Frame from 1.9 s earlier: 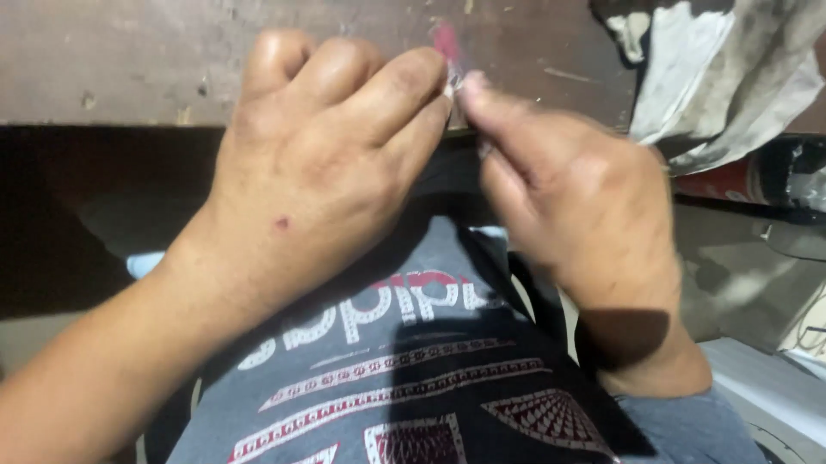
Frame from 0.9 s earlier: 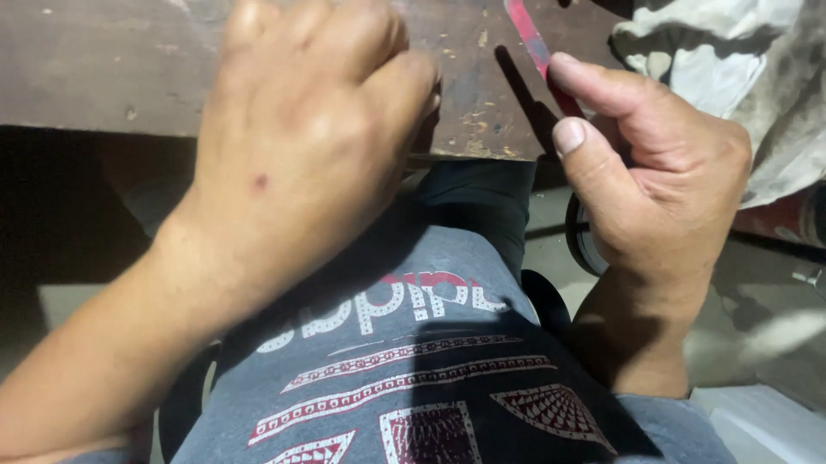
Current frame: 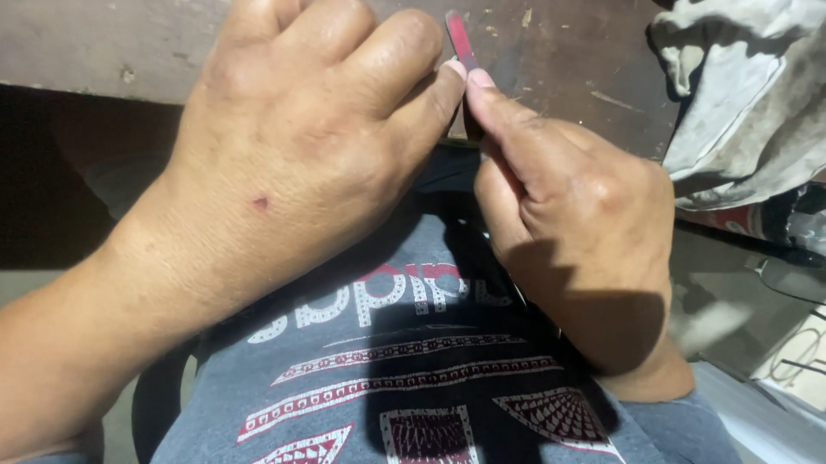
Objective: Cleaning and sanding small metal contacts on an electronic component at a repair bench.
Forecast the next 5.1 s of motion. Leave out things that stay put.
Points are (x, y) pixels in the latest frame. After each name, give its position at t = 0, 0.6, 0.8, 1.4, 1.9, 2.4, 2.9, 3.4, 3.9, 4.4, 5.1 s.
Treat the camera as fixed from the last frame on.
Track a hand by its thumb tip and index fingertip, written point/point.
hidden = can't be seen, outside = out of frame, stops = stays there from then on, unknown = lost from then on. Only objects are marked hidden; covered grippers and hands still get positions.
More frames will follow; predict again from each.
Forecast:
red metal nail file: (465, 54) (475, 44) (478, 35) (471, 62) (472, 57) (481, 49) (476, 51) (475, 35) (481, 36) (470, 47) (469, 46)
small round metal contact disc: hidden (464, 61) (469, 62) (480, 72) (474, 71) (469, 70) (464, 63) (462, 59) (471, 59) (470, 64) (467, 70)
left hand: (430, 44)/(405, 111) (433, 47)/(410, 110) (445, 53)/(423, 97) (460, 54)/(430, 94) (460, 49)/(420, 101) (442, 55)/(415, 115) (443, 62)/(418, 111) (455, 65)/(436, 84) (456, 72)/(441, 80) (470, 72)/(451, 81) (447, 51)/(421, 111)
right hand: (502, 146)/(469, 84) (508, 144)/(486, 76) (509, 130)/(481, 65) (509, 157)/(480, 95) (511, 151)/(482, 78) (521, 130)/(491, 74) (512, 143)/(489, 78) (507, 127)/(485, 60) (510, 121)/(489, 57) (508, 130)/(481, 74) (509, 129)/(484, 64)

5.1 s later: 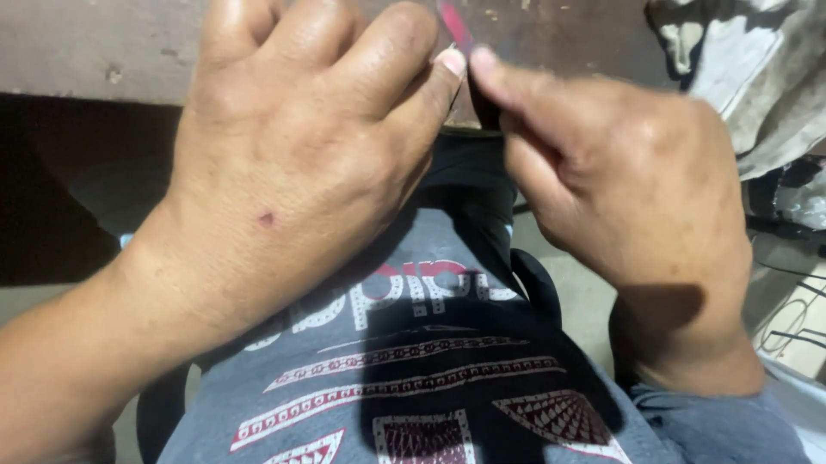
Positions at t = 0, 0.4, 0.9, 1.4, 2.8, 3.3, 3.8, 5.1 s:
red metal nail file: (461, 36) (475, 36) (477, 34) (498, 55) (528, 106) (535, 129) (526, 113) (461, 67)
small round metal contact disc: (457, 54) (464, 52) (470, 52) (469, 51) hidden hidden (470, 85) hidden
left hand: (435, 34)/(411, 98) (452, 26)/(437, 50) (446, 28)/(435, 60) (442, 22)/(417, 81) unknown
right hand: (504, 121)/(477, 54) (515, 117)/(485, 51) (517, 114)/(481, 44) (545, 126)/(521, 69) (535, 137)/(549, 99) (547, 149)/(558, 152) (531, 183)/(539, 123) (500, 151)/(472, 83)

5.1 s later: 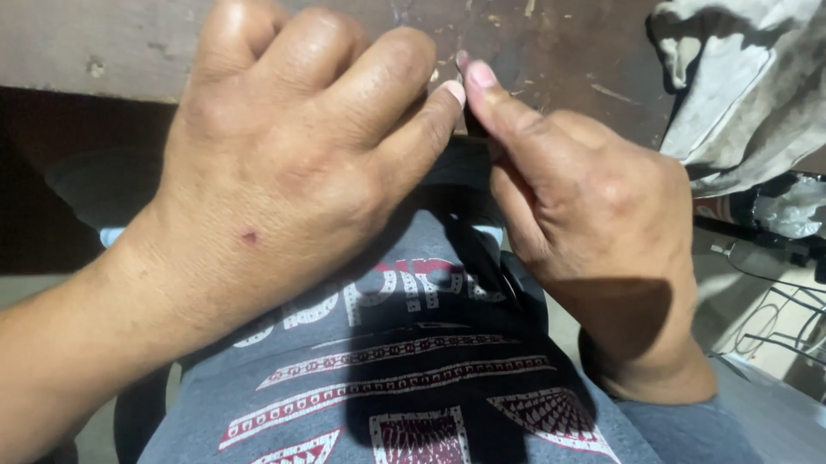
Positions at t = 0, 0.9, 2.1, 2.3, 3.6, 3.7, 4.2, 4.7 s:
red metal nail file: (465, 63) (479, 104) (453, 67) (454, 73) (458, 62) (471, 97) stops
small round metal contact disc: hidden (462, 78) hidden hidden hidden (463, 101) stops
left hand: (438, 58)/(418, 99) (447, 61)/(409, 89) (427, 61)/(402, 113) (437, 66)/(412, 113) (443, 63)/(408, 122) (422, 65)/(399, 133) (433, 51)/(404, 132) (445, 58)/(411, 129)
right hand: (500, 149)/(475, 79) (504, 170)/(495, 116) (490, 150)/(463, 87) (492, 153)/(461, 91) (486, 146)/(468, 91) (496, 159)/(478, 104) stops

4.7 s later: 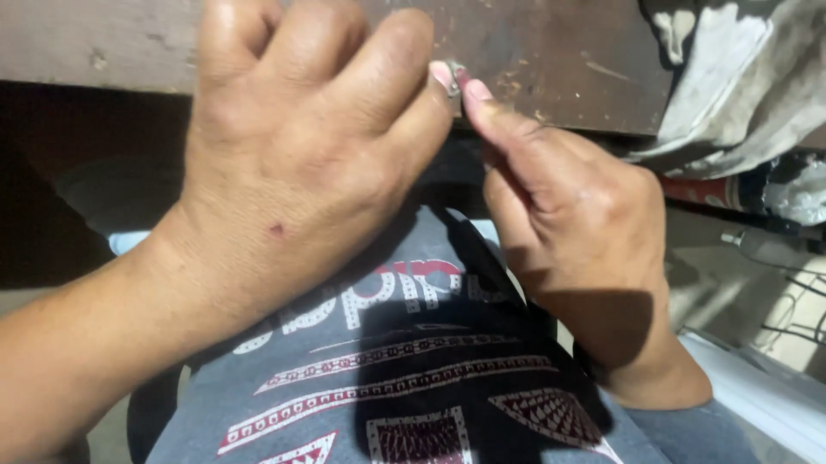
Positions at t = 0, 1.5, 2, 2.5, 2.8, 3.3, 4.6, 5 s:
red metal nail file: (463, 79) (479, 90) (456, 68) (456, 50) (454, 45) (472, 82) (465, 51) (466, 76)
small round metal contact disc: (454, 79) (459, 66) (450, 66) (452, 82) (448, 76) (456, 60) hidden (458, 75)
left hand: (432, 35)/(400, 112) (409, 18)/(404, 94) (436, 36)/(407, 100) (435, 34)/(416, 83) (433, 38)/(415, 79) (455, 74)/(428, 94) (440, 36)/(431, 94) (453, 47)/(419, 104)
right hand: (487, 142)/(466, 81) (504, 164)/(487, 98) (482, 134)/(461, 74) (479, 112)/(453, 59) (479, 115)/(450, 51) (500, 150)/(490, 89) (496, 133)/(477, 64) (493, 132)/(465, 82)

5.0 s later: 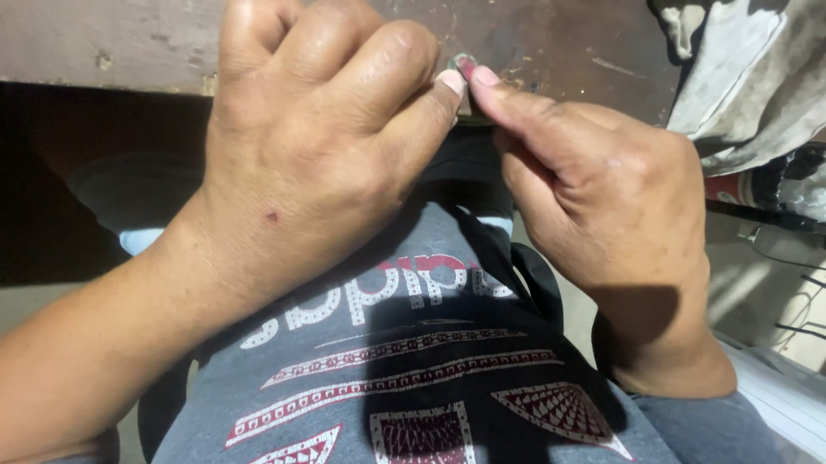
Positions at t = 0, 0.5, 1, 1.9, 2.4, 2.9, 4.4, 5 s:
red metal nail file: (469, 70) (462, 69) (458, 74) (448, 73) (440, 63) (441, 57) (459, 88) (461, 64)
small round metal contact disc: (461, 67) (457, 65) (450, 71) hidden hidden hidden (451, 84) (461, 98)
left hand: (456, 40)/(424, 96) (452, 44)/(421, 101) (452, 60)/(406, 119) (441, 63)/(417, 114) (449, 68)/(427, 108) (435, 64)/(432, 90) (420, 66)/(422, 99) (442, 67)/(432, 103)
right hand: (496, 124)/(468, 75) (517, 100)/(470, 74) (515, 112)/(466, 72) (522, 123)/(470, 82) (511, 124)/(467, 76) (490, 103)/(460, 65) (505, 147)/(467, 92) (505, 135)/(477, 79)

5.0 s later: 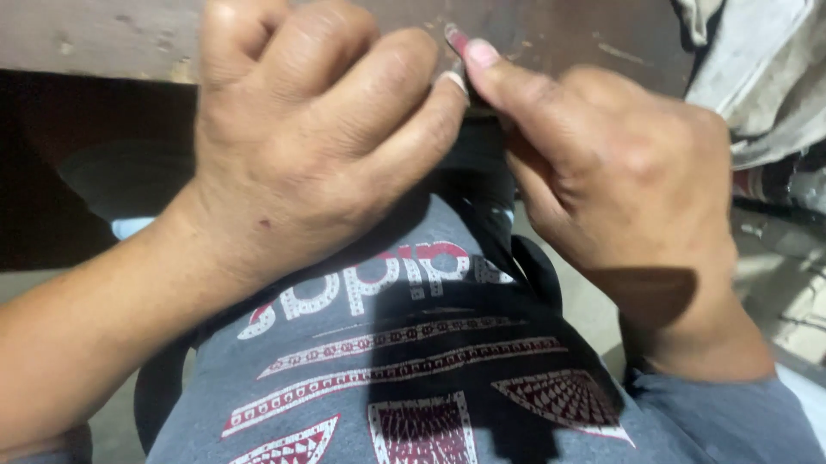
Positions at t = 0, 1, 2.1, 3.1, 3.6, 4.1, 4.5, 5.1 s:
red metal nail file: (460, 43) (460, 70) (496, 4) hidden hidden outside stops
small round metal contact disc: (460, 75) hidden (471, 18) hidden hidden outside outside outside
left hand: (440, 41)/(430, 80) (423, 41)/(427, 74) (422, 29)/(424, 57) outside outside outside outside outside
right hand: (505, 118)/(476, 59) (509, 127)/(475, 70) (524, 78)/(511, 13) unknown

